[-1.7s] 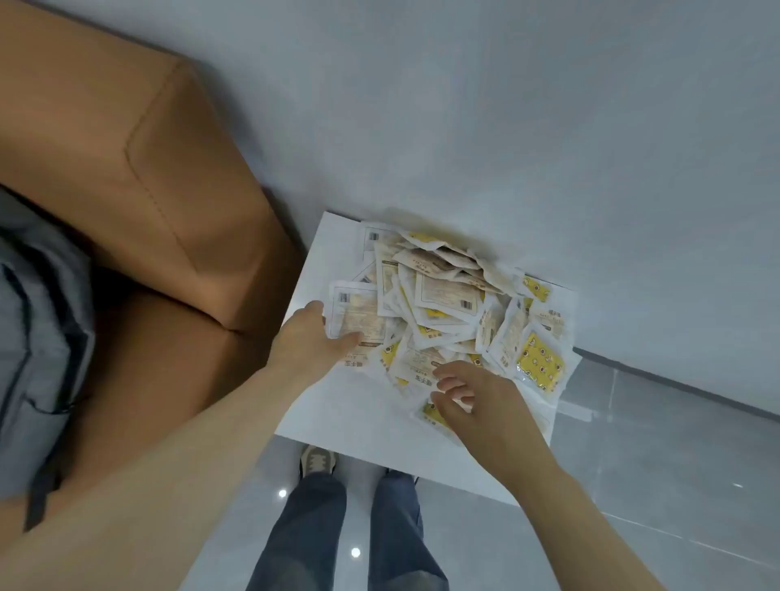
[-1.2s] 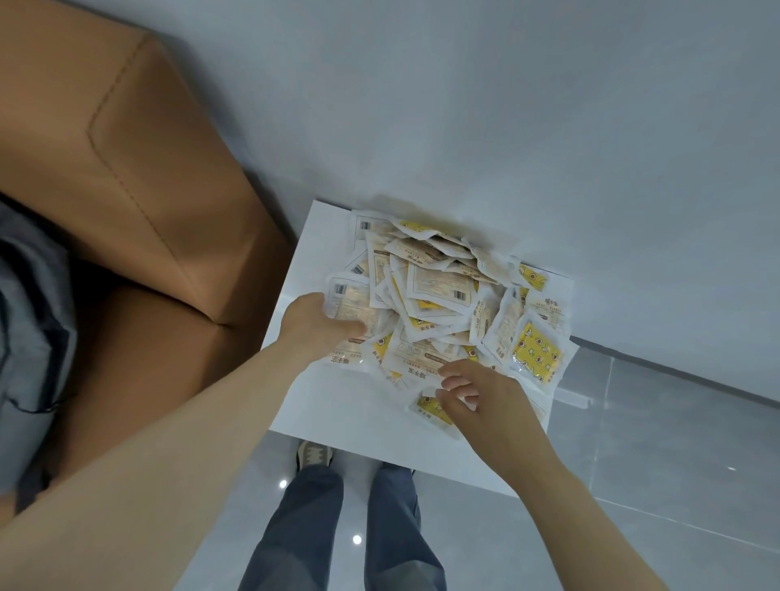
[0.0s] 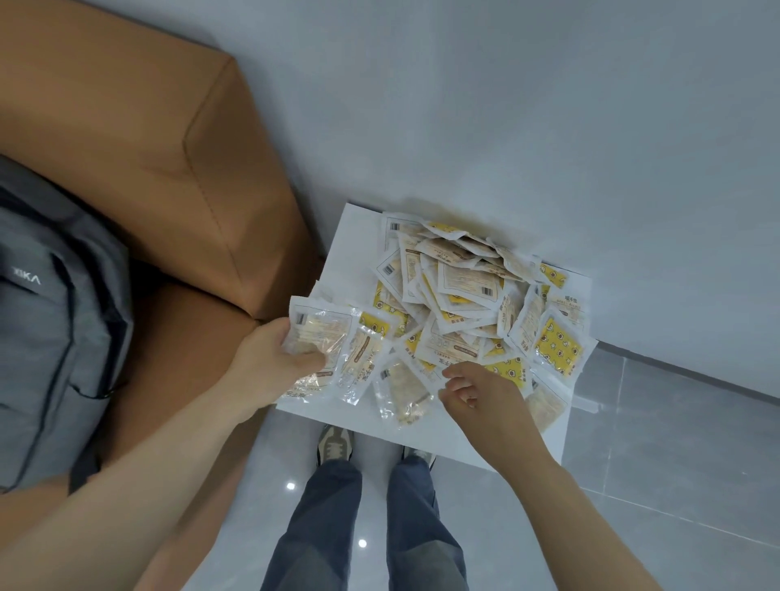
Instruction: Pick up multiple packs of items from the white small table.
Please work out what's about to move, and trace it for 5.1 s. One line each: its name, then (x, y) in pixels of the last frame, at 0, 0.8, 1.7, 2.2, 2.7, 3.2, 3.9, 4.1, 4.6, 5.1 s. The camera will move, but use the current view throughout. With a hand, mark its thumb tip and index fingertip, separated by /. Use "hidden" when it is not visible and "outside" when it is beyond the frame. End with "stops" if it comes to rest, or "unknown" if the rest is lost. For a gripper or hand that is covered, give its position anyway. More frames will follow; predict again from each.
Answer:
bunch of white and yellow packs: (335, 350) (321, 399) (332, 405) (348, 413) (359, 385) (342, 369) (332, 354) (329, 354) (357, 341) (561, 418)
beige pack with barcode: (403, 390) (403, 390) (415, 420) (450, 454) (555, 363) (486, 291) (478, 281) (479, 283) (533, 315) outside
left hand: (322, 357)/(322, 335) (310, 409)/(315, 386) (319, 415)/(328, 389) (333, 425)/(342, 392) (344, 399)/(349, 370) (330, 382)/(332, 356) (319, 366)/(322, 340) (318, 368)/(321, 342) (350, 355)/(352, 326) (542, 420)/(543, 394)
right hand: (444, 388)/(442, 373) (412, 438)/(425, 407) (404, 435)/(444, 418) (426, 461)/(439, 463) (491, 361)/(502, 367) (461, 291)/(486, 298) (461, 295)/(481, 296) (461, 297)/(474, 299) (486, 323)/(501, 321) (668, 473)/(682, 470)

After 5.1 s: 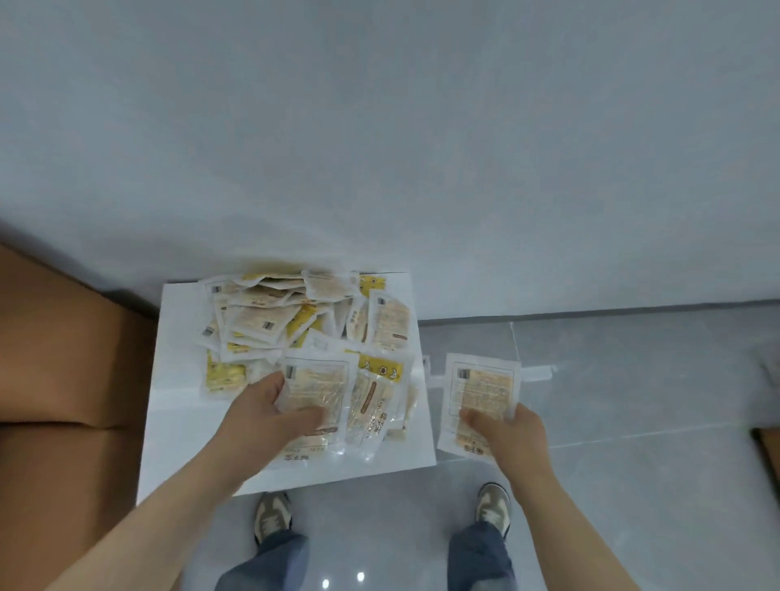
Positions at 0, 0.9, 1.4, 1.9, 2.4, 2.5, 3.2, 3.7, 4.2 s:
bunch of white and yellow packs: (341, 405) (490, 430) (446, 412) (434, 424) stops
beige pack with barcode: (479, 405) (528, 385) (461, 362) (438, 364) (412, 370) (413, 371) (436, 380) (444, 390) (463, 387)
yellow patterned pack: (345, 341) (345, 341) (345, 341) (345, 341) (345, 341) (345, 341) (421, 371) (434, 372) (444, 377)
beige printed pack: hidden (415, 370) (415, 370) (415, 370) (428, 376) (431, 378) (450, 387) (459, 397) (445, 397)
left hand: (324, 413)/(323, 390) (488, 435)/(487, 427) (444, 413)/(443, 407) (432, 427)/(431, 420) stops
right hand: (465, 412)/(471, 405) (533, 389)/(529, 383) (466, 367)/(464, 363) (441, 369)/(437, 360) (414, 370)/(406, 357) (416, 371)/(409, 357) (436, 380)/(439, 371) (442, 392)/(443, 382) (458, 390)/(457, 379)

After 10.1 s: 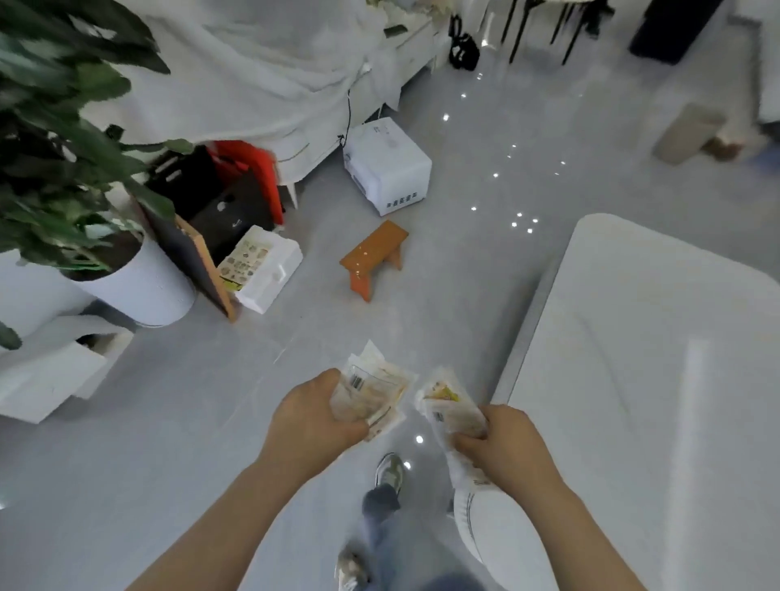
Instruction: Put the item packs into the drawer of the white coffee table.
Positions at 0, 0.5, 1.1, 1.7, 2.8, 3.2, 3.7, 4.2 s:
bunch of white and yellow packs: (372, 390) (430, 262) (470, 190) (554, 214) (559, 285) (559, 295) (562, 290) (547, 276)
beige pack with barcode: (453, 423) (497, 314) (502, 260) (563, 291) (542, 339) (548, 350) (553, 361) (556, 355)
yellow patterned pack: (442, 390) (495, 290) (523, 258) (587, 302) (566, 364) (578, 375) (580, 388) (567, 387)
left hand: (368, 417)/(348, 403) (425, 276)/(419, 263) (456, 196)/(462, 189) (537, 208)/(549, 208) (548, 280)/(557, 280) (554, 294)/(564, 293) (559, 288)/(568, 290) (545, 276)/(552, 274)
right hand: (461, 436)/(474, 445) (501, 312)/(508, 322) (502, 243)/(497, 254) (566, 285)/(567, 283) (547, 330)/(548, 334) (552, 342)/(553, 345) (558, 351)/(557, 366) (532, 323)/(535, 328)

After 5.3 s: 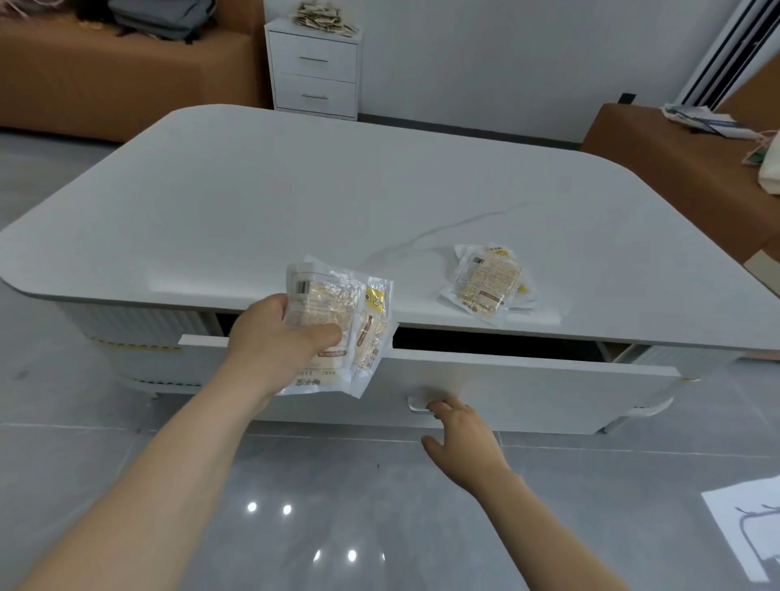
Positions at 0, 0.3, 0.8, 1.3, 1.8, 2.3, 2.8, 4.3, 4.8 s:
bunch of white and yellow packs: (339, 327) (339, 334) (344, 337) (377, 354) (402, 380) (477, 393) (511, 404) (501, 421) (501, 421)
beige pack with barcode: (484, 283) (484, 283) (484, 283) (484, 283) (484, 283) (484, 283) (484, 283) (467, 296) (447, 314)
yellow patterned pack: (507, 268) (507, 268) (507, 268) (507, 268) (507, 268) (507, 268) (507, 268) (507, 268) (509, 303)
white coffee table drawer: (424, 390) (429, 418) (431, 423) (436, 467) (442, 514) (444, 513) (450, 514) (444, 516) (444, 516)
left hand: (336, 331)/(333, 316) (336, 335)/(330, 320) (343, 338)/(334, 322) (373, 357)/(364, 335) (404, 384)/(389, 362) (480, 392)/(470, 374) (518, 406)/(505, 396) (462, 327)/(467, 304) (429, 336)/(449, 317)
right hand: (424, 428)/(425, 398) (429, 443)/(430, 420) (446, 409)/(464, 380) (460, 447)/(481, 462) (472, 500)/(490, 512) (595, 499)/(604, 490) (598, 498)/(602, 489) (516, 335)/(523, 266) (532, 336)/(525, 319)

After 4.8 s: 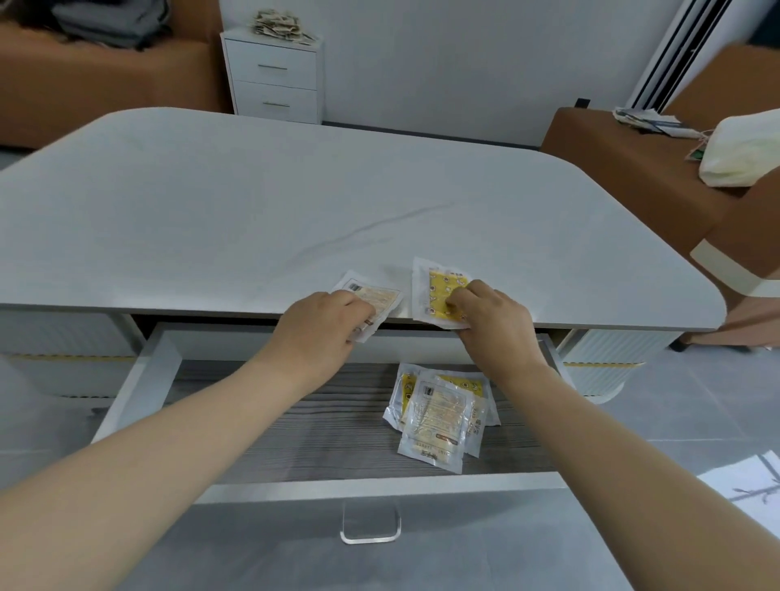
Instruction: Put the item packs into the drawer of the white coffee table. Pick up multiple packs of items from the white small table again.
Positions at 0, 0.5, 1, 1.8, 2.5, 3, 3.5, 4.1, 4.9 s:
beige pack with barcode: (368, 303) (367, 397) (360, 427) (314, 552) hidden hidden hidden hidden hidden
yellow patterned pack: (444, 294) (472, 409) (488, 417) (589, 531) hidden hidden hidden hidden hidden
left hand: (350, 327)/(372, 307) (340, 390)/(356, 393) (366, 422)/(364, 400) (440, 338)/(449, 259) (574, 12)/outside unknown
right hand: (462, 324)/(454, 307) (489, 409)/(489, 413) (476, 428)/(489, 417) (720, 397)/(681, 342) (687, 51)/(673, 34) unknown

